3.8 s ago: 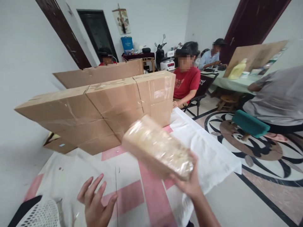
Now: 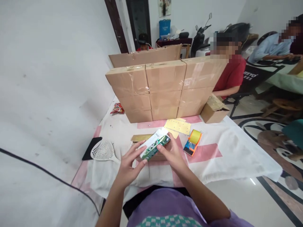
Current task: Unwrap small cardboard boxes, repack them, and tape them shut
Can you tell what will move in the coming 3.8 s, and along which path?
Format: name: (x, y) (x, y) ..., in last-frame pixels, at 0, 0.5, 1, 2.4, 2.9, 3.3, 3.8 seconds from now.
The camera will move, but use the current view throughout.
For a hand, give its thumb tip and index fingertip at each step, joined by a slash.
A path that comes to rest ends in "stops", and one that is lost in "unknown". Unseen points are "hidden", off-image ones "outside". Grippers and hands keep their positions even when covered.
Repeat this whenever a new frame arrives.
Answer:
small taped cardboard box: (144, 144) (148, 146) (156, 155) (154, 138) (155, 140) (156, 138) (158, 136)
green and white carton: (155, 144) (158, 136) (152, 137) hidden (158, 139) hidden hidden
left hand: (142, 160)/(143, 147) (142, 155)/(144, 144) (141, 159)/(145, 164) (139, 145)/(135, 136) (143, 159)/(141, 143) (147, 141)/(147, 140) (158, 148)/(159, 141)
right hand: (158, 147)/(162, 131) (160, 144)/(158, 128) (154, 144)/(148, 132) (174, 136)/(169, 132) (174, 144)/(165, 142) (198, 136)/(205, 133) (191, 139)/(189, 137)

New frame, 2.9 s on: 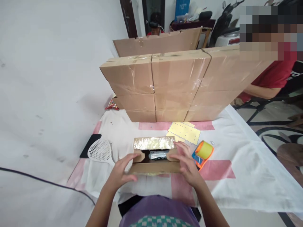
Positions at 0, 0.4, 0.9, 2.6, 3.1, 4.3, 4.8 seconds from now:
small taped cardboard box: (154, 156) (157, 150) (159, 148) (158, 156) (159, 151) (157, 148) (151, 160)
orange and blue tape dispenser: (202, 154) (202, 154) (199, 155) (237, 187) (215, 165) (214, 162) (214, 162)
left hand: (137, 180)/(138, 155) (146, 153)/(146, 150) (158, 162)/(160, 154) (166, 174)/(164, 168) (157, 156)/(154, 145) (154, 162)/(159, 157) (146, 174)/(152, 171)
right hand: (178, 169)/(168, 159) (209, 154)/(220, 151) (200, 154)/(197, 150) (271, 197)/(249, 184) (219, 167)/(227, 168) (183, 132)/(184, 132) (219, 143)/(217, 143)

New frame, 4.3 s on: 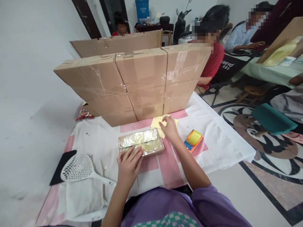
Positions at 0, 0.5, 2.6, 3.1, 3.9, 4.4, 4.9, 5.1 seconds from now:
small taped cardboard box: (141, 144) (137, 157) (145, 151) (138, 153) (129, 153) (129, 153) (136, 151) (135, 150)
tiny white sticker label: hidden hidden (104, 120) (105, 125) (108, 142) (139, 161) (159, 149) (157, 150)
left hand: (140, 157)/(144, 151) (135, 172)/(140, 167) (104, 118)/(102, 117) (108, 112)/(107, 111) (104, 142)/(100, 144) (140, 163)/(137, 167) (116, 151)/(114, 148) (119, 151)/(116, 148)
right hand: (161, 123)/(163, 123) (192, 125)/(191, 125) (152, 156)/(152, 150) (152, 147)/(152, 141) (149, 145)/(146, 139) (141, 164)/(141, 166) (161, 150)/(158, 149) (160, 152)/(155, 151)

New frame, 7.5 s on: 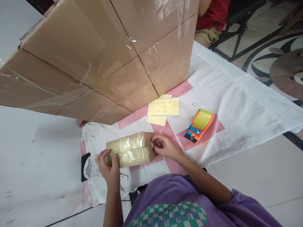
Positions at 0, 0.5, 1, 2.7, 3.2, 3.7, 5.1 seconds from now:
small taped cardboard box: (131, 150) (132, 150) (140, 138) (221, 61) stops
small taped cardboard box: (76, 113) (76, 113) (76, 113) (76, 113) (76, 113) (76, 113) (36, 143)
red snack packet: (83, 123) (83, 123) (83, 123) (83, 123) (83, 123) (83, 123) (42, 146)
tiny white sticker label: (152, 144) (153, 145) (172, 141) hidden hidden hidden hidden
left hand: (115, 154)/(111, 150) (114, 155)/(104, 152) (114, 133)/(100, 126) unknown
right hand: (155, 149)/(153, 143) (156, 160)/(151, 134) (168, 160)/(175, 120) (230, 111)/(232, 106) (164, 170)/(163, 171) (157, 171)/(157, 169) (59, 159)/(50, 151)

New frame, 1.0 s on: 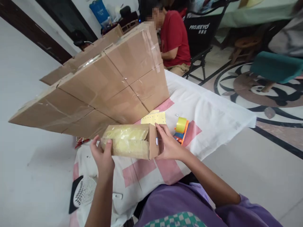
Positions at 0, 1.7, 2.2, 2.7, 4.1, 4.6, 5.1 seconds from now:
small taped cardboard box: (131, 141) (185, 84) stops
small taped cardboard box: hidden hidden (72, 134) (72, 134) (44, 158) (109, 172) (125, 163)
red snack packet: (81, 142) (81, 142) (81, 142) (81, 142) (37, 169) (85, 154) (123, 142)
right hand: (155, 158)/(155, 123) (196, 114)/(198, 112) (157, 177)/(157, 178) (150, 178)/(151, 177) (56, 176)/(49, 167) (115, 199)/(107, 193) (126, 194)/(123, 197)

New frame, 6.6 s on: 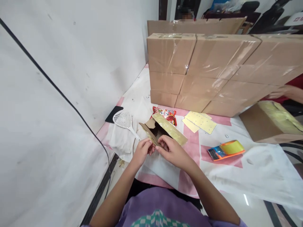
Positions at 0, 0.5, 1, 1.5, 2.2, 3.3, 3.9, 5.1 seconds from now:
small taped cardboard box: (163, 133) (155, 129) (154, 127) (150, 131) (157, 138) (156, 134) (158, 138) (160, 137)
left hand: (154, 139)/(153, 148) (153, 137)/(150, 147) (153, 138)/(150, 147) (154, 140)/(150, 149) (162, 154)/(160, 165) (162, 148)/(159, 159) (166, 156)/(162, 173) (171, 161)/(161, 174)
right hand: (157, 147)/(160, 146) (151, 139)/(156, 141) (157, 141)/(156, 142) (158, 140)/(160, 139) (162, 155)/(168, 156) (170, 149)/(176, 149) (169, 161)/(173, 163) (170, 159)/(175, 164)

